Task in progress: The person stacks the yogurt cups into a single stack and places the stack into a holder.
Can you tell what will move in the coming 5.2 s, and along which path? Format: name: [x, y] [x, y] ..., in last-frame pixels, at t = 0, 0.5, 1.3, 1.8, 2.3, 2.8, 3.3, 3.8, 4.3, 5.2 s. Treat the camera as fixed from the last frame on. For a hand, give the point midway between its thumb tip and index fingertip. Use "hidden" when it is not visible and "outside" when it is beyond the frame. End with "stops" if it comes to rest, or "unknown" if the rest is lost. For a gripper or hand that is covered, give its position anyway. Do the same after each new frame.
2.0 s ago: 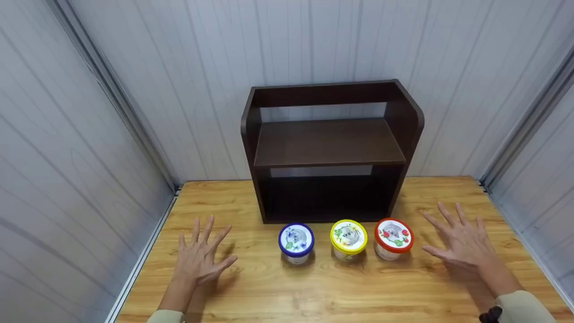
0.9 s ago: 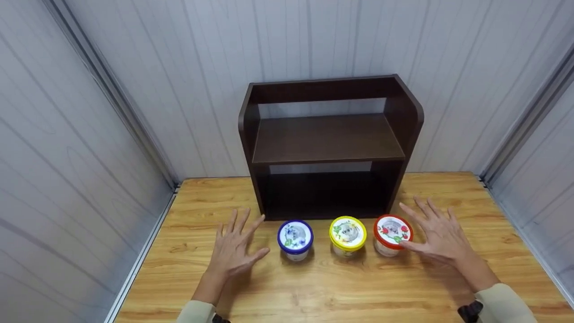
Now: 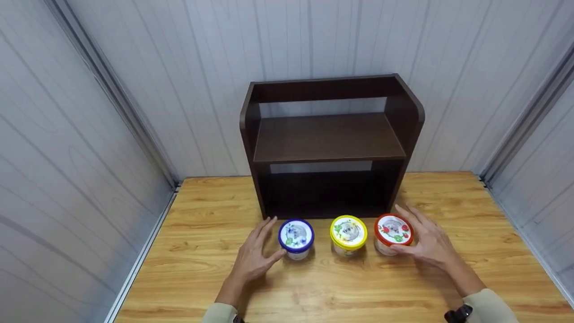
yogurt cup with red lid: [393, 234] [393, 234] [392, 235] [392, 234] [391, 234] [393, 225] [393, 216] [391, 206] [380, 201] [357, 198]
left hand: [278, 232] [281, 231] [286, 233] stops
right hand: [389, 226] [387, 227] [383, 231] [383, 231] [383, 230] [386, 221] [386, 213] [382, 203] [371, 198] [348, 195]

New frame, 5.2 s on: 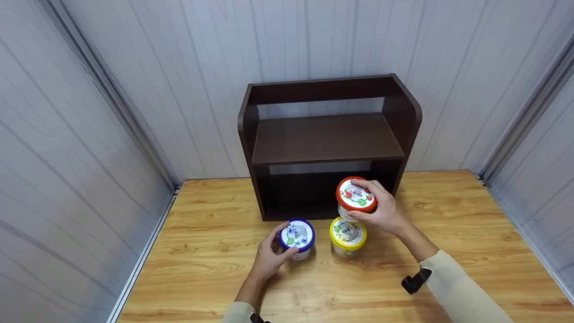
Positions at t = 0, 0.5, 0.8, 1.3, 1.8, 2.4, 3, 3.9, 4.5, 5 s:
yogurt cup with red lid: [356, 198] [343, 201] [336, 203] [322, 209] [308, 213] [302, 219] [299, 222] stops
right hand: [347, 196] [334, 198] [326, 200] [312, 208] [299, 213] [293, 217] [290, 221] [290, 220] [301, 218] [314, 216]

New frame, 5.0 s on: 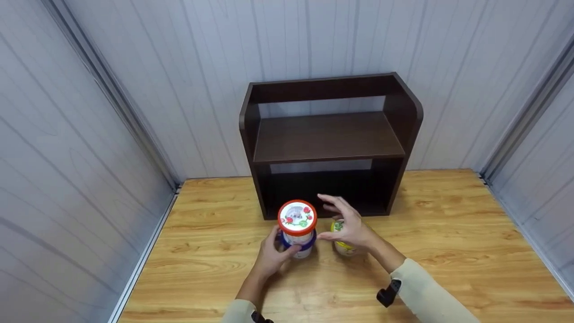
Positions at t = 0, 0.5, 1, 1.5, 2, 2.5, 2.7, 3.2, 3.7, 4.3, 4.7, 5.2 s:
yogurt cup with yellow lid: [346, 236] [346, 236] [346, 236] [346, 236] [346, 236] [349, 233] [349, 234] [348, 234] [348, 234] [346, 230] [347, 223] [346, 214]
right hand: [315, 214] [327, 214] [339, 214] [347, 219] [347, 226] [346, 230] [345, 232] [345, 232] [346, 232] [345, 228] [345, 220] [345, 213]

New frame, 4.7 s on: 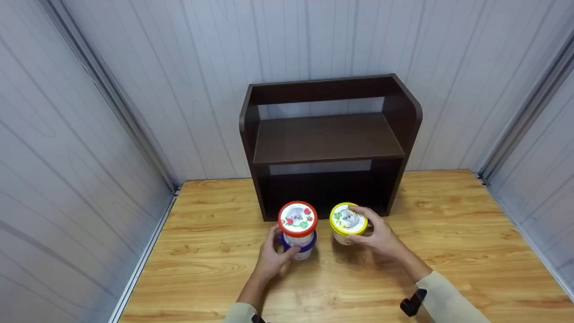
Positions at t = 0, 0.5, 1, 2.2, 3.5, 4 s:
yogurt cup with yellow lid: [348, 223] [348, 216] [347, 206] [340, 194] [315, 191] [303, 195]
right hand: [345, 221] [345, 214] [345, 204] [337, 191] [310, 188] [299, 192]

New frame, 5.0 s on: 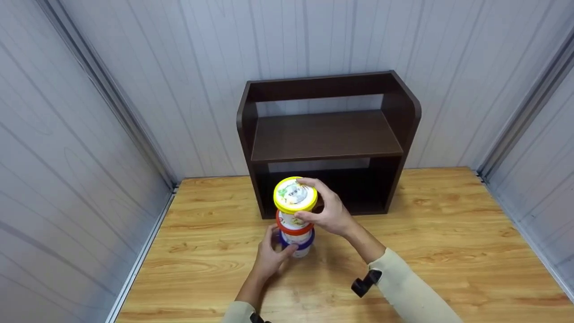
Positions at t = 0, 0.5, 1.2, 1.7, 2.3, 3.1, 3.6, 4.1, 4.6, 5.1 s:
right hand: [292, 196] [292, 195] [302, 195] [311, 201] [315, 212] [307, 226] [306, 231] stops

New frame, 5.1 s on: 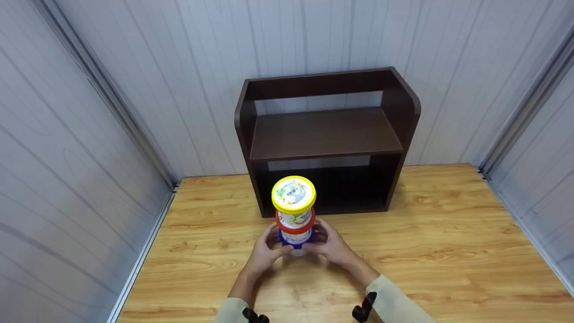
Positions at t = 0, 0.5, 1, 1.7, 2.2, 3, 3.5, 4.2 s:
left hand: [284, 231] [282, 230] [267, 217] [249, 196] [238, 178] [235, 153] [240, 139] [242, 128]

